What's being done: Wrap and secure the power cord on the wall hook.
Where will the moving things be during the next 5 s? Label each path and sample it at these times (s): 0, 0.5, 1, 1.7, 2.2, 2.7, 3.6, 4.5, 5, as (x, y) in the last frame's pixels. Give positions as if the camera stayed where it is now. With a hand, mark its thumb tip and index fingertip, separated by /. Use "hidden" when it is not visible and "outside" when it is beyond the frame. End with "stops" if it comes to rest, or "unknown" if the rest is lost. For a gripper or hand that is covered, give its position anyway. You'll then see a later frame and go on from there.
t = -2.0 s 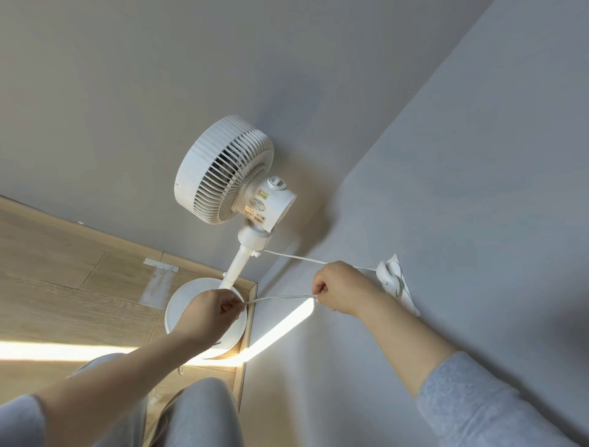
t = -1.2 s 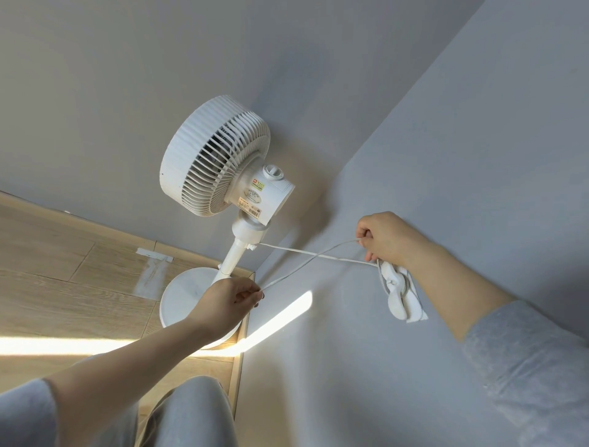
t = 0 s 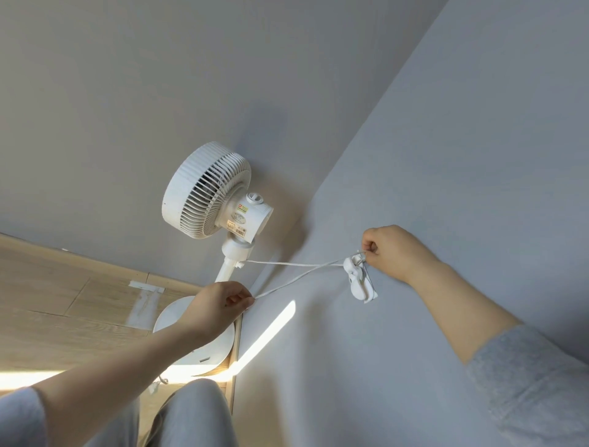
white power cord: (322, 266) (315, 305) (320, 329) (303, 306) (281, 296) (288, 276) (313, 242) (317, 284) (320, 330)
left hand: (251, 297)/(250, 304) (242, 324)/(237, 330) (254, 343)/(249, 348) (247, 329)/(247, 341) (243, 303)/(243, 311) (253, 305)/(253, 314) (251, 289)/(254, 295) (241, 298)/(249, 305) (248, 331)/(251, 343)
right hand: (372, 252)/(367, 254) (369, 286)/(364, 286) (371, 320)/(361, 321) (333, 312)/(331, 298) (298, 293)/(296, 290) (312, 263)/(311, 271) (352, 234)/(347, 235) (381, 269)/(372, 271) (364, 314)/(355, 310)

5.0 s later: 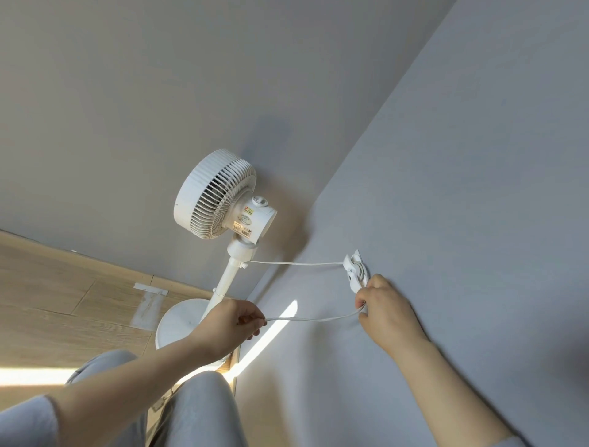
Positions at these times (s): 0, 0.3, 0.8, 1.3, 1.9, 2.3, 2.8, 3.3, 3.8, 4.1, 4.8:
white power cord: (327, 320) (327, 324) (309, 312) (305, 286) (293, 281) (298, 267) (310, 254) (323, 242) (320, 270) (322, 290) (331, 322)
left hand: (260, 319)/(263, 329) (263, 328)/(266, 338) (258, 328)/(262, 336) (257, 308)/(263, 313) (257, 294)/(261, 297) (259, 299)/(262, 304) (265, 291)/(270, 295) (276, 277)/(280, 281) (268, 292)/(273, 299) (264, 311)/(268, 315) (275, 336)/(274, 342)
right hand: (367, 306)/(359, 303) (362, 322)/(359, 320) (334, 321)/(337, 306) (325, 300)/(333, 280) (322, 277)/(317, 284) (326, 256)/(323, 260) (339, 249)/(334, 250) (359, 233)/(351, 236) (373, 256)/(361, 256) (368, 275)/(356, 276) (374, 304)/(362, 294)

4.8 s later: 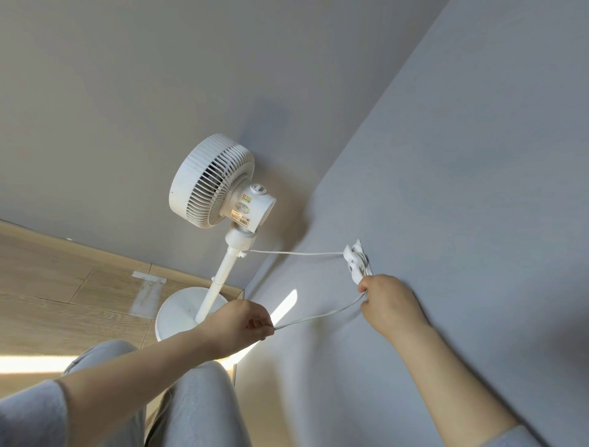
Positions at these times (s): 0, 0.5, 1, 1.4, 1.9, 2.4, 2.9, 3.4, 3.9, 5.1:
white power cord: (329, 313) (320, 318) (307, 284) (296, 272) (297, 254) (311, 244) (322, 232) (326, 244) (337, 289) (304, 308)
left hand: (272, 327)/(271, 333) (260, 329)/(264, 333) (254, 311)/(257, 308) (258, 292)/(258, 291) (261, 282)/(260, 290) (268, 275)/(269, 281) (275, 263)/(278, 269) (274, 272)/(279, 280) (287, 310)/(285, 319) (257, 319)/(257, 323)
right hand: (373, 295)/(361, 285) (353, 309)/(358, 316) (329, 294)/(336, 288) (322, 274)/(323, 278) (327, 246)/(323, 246) (345, 234)/(340, 235) (359, 226)/(355, 227) (363, 246)/(360, 248) (376, 275)/(363, 273) (329, 303)/(334, 305)

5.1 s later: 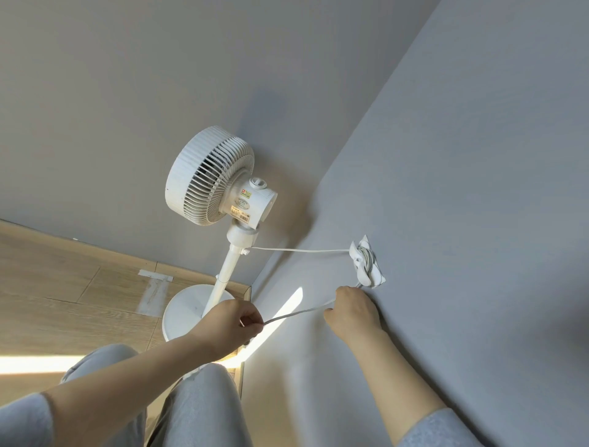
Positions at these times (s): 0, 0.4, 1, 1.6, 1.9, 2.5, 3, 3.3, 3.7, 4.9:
white power cord: (308, 311) (303, 280) (304, 243) (324, 230) (330, 233) (347, 289) (347, 311) (341, 321) (331, 316) (355, 261)
left hand: (258, 324)/(259, 328) (259, 302)/(261, 306) (261, 282)/(264, 291) (271, 268)/(281, 270) (275, 268)/(286, 269) (292, 297)/(300, 297) (295, 327)/(301, 325) (291, 338)/(300, 337) (286, 335)/(292, 335) (305, 250)/(306, 260)
right hand: (336, 305)/(341, 308) (333, 285)/(334, 287) (341, 240)/(336, 244) (367, 223)/(361, 220) (376, 229)/(369, 229) (400, 259)/(382, 266) (392, 299)/(380, 287) (376, 314)/(369, 304) (353, 316)/(355, 290) (327, 320)/(325, 321)

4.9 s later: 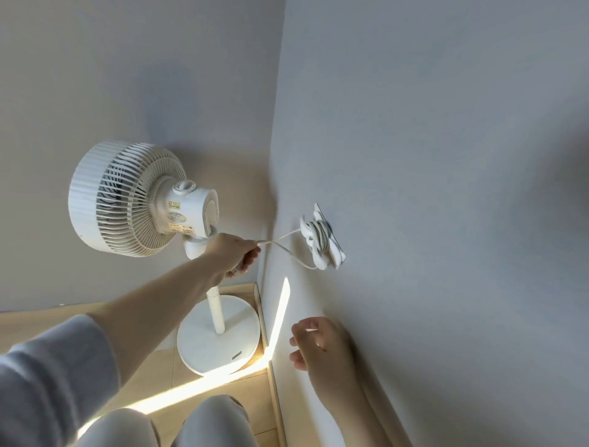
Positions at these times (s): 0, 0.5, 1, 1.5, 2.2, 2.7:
white power cord: (318, 236) (319, 237) (323, 234) (328, 247) stops
left hand: (255, 245)/(259, 257) (280, 202)/(285, 207) (312, 179)/(317, 190) (326, 229)/(315, 244) (334, 276)/(334, 283) (352, 289)/(352, 295)
right hand: (293, 327)/(294, 327) (299, 321)/(299, 318) (301, 317)/(301, 315) (302, 326)/(304, 322) (307, 359)/(307, 356) (307, 365)/(310, 360)

